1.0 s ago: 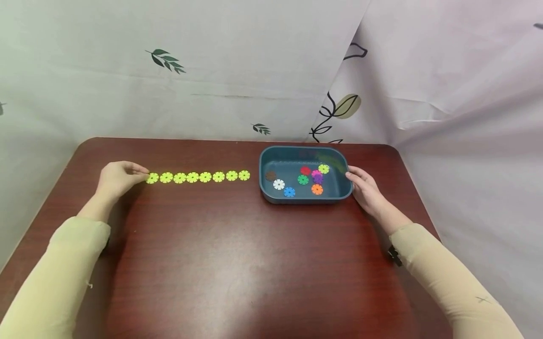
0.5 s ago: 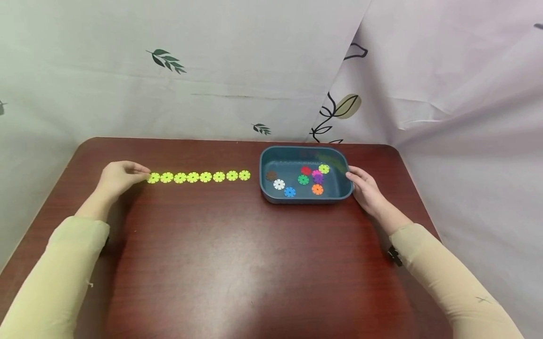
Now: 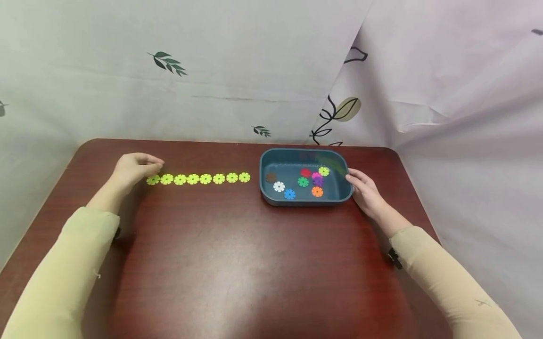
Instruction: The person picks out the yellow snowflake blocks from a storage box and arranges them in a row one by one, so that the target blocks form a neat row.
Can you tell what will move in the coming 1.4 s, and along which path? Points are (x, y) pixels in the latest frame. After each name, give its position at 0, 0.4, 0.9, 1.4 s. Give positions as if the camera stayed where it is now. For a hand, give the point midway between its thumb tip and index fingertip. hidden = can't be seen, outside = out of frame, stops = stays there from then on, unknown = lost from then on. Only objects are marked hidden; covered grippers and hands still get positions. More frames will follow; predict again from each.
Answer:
left hand: (157, 164) (180, 153) (214, 149) (245, 146)

